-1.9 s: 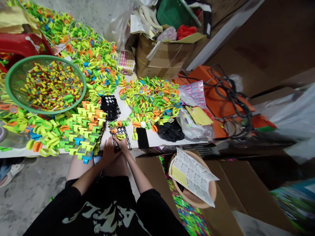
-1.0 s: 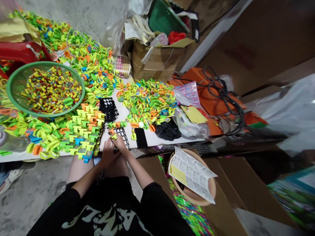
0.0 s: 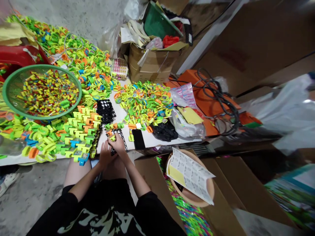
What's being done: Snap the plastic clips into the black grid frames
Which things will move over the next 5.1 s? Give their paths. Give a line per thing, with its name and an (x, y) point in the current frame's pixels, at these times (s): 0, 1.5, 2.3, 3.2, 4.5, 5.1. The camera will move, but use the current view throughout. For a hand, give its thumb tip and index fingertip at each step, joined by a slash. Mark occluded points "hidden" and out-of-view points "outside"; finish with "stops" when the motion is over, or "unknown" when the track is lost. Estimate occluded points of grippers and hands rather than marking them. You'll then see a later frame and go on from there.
yellow plastic clip: (131, 136) (128, 135) (116, 147) (113, 143) (112, 142) (114, 140)
left hand: (117, 153)/(112, 142) (118, 153)/(112, 142) (116, 153)/(111, 142) (111, 148)/(111, 142) (110, 143)/(110, 143) (115, 144)/(111, 138)
right hand: (109, 138)/(112, 138) (132, 135)/(129, 133) (113, 146)/(110, 144) (113, 145)/(112, 148) (111, 144)/(108, 143) (138, 124)/(137, 121)

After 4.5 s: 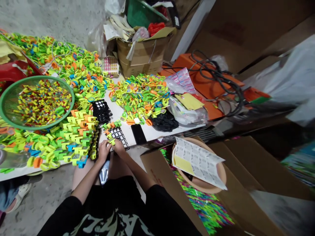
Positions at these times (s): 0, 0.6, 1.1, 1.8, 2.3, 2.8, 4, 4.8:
black grid frame: (117, 137) (117, 138) (117, 138) (116, 144) (117, 150) (115, 149) stops
yellow plastic clip: (110, 136) (111, 135) (111, 136) (109, 141) (109, 148) hidden hidden hidden
yellow plastic clip: (112, 142) (113, 140) (112, 141) (110, 147) (109, 155) hidden hidden hidden
yellow plastic clip: hidden hidden hidden (137, 118) (134, 140) (117, 146) hidden hidden
orange plastic clip: (130, 122) (130, 122) (130, 122) (130, 122) (130, 122) (130, 122) (130, 122) (121, 152)
left hand: (110, 144)/(110, 144) (115, 143)/(110, 139) (115, 143)/(111, 141) (113, 150)/(108, 145) (111, 157)/(106, 151) (114, 155)/(108, 145) stops
right hand: (111, 144)/(109, 143) (136, 120)/(134, 117) (135, 120)/(132, 119) (136, 123)/(131, 120) (126, 138)/(124, 137) (112, 145)/(110, 145) unknown

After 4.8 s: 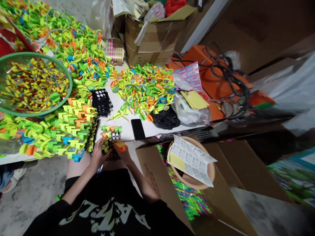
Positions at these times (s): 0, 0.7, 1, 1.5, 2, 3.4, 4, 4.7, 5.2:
black grid frame: (112, 143) (112, 142) (112, 142) (112, 144) (112, 144) (115, 142) (114, 141) (115, 133) (115, 132)
orange plastic clip: (120, 147) (110, 142) (110, 143) (109, 145) (109, 144) (112, 139) (110, 140) (114, 132) (114, 132)
yellow plastic clip: hidden hidden hidden hidden hidden (128, 148) (115, 149) (114, 139) (114, 138)
left hand: (109, 149)/(106, 139) (109, 150)/(106, 139) (109, 148)/(106, 139) (107, 142)/(109, 140) (107, 140)/(109, 138) (111, 143)/(105, 133) (105, 149)/(106, 144) (108, 140)/(110, 140) (109, 140)/(110, 138)
right hand: (114, 144)/(113, 142) (110, 144)/(106, 144) (108, 144)/(106, 145) unknown

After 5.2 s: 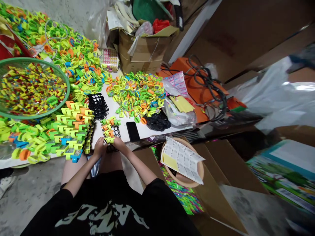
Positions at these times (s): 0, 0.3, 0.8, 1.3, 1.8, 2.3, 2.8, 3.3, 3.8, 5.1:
black grid frame: (112, 134) (112, 135) (111, 135) (110, 137) (110, 138) (110, 138) (109, 137) (109, 137) (110, 138) (109, 141)
orange plastic clip: (111, 134) (111, 134) (110, 134) (109, 135) (106, 138) (107, 138) (108, 137) (108, 137) (108, 137) (107, 141)
yellow plastic clip: (110, 140) (110, 140) (110, 140) (107, 142) (107, 144) (107, 145) (107, 143) (107, 144) (108, 144) (106, 147)
green plastic clip: hidden hidden (137, 119) (137, 119) (136, 118) (129, 128) (113, 133) (109, 131) hidden (107, 134)
right hand: (110, 141)/(106, 140) (111, 142)/(106, 140) (110, 142)/(107, 143) (141, 120)/(138, 117) (138, 116)/(134, 114) (124, 126)/(124, 125) (110, 133)/(108, 134) (110, 134)/(108, 135) unknown

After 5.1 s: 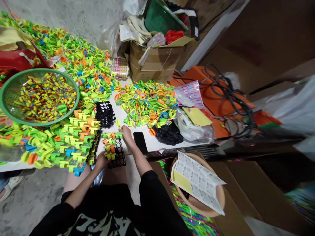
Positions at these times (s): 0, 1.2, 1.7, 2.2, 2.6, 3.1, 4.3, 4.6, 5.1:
yellow plastic clip: (119, 123) (121, 150) (117, 147) (116, 146) (115, 147) (116, 147) hidden hidden hidden
orange plastic clip: (152, 132) (152, 132) (152, 132) (152, 132) (148, 130) (143, 128) (119, 156) stops
right hand: (120, 130)/(121, 130) (115, 149)/(114, 148) (114, 149)/(111, 149) (118, 146)/(115, 146) (148, 129)/(147, 125) (151, 128)/(148, 125) (118, 155)/(114, 155) (117, 155)/(114, 156) (134, 125)/(134, 121)

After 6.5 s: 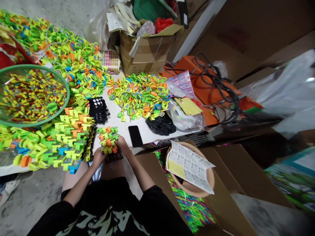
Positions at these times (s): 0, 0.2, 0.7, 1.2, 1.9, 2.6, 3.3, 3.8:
right hand: (113, 138)/(111, 137) (114, 139)/(111, 138) (114, 140)/(111, 139) (115, 139)/(112, 141) (114, 140)/(112, 140) (113, 136)/(111, 134) (114, 139)/(111, 140) (118, 133)/(116, 134)

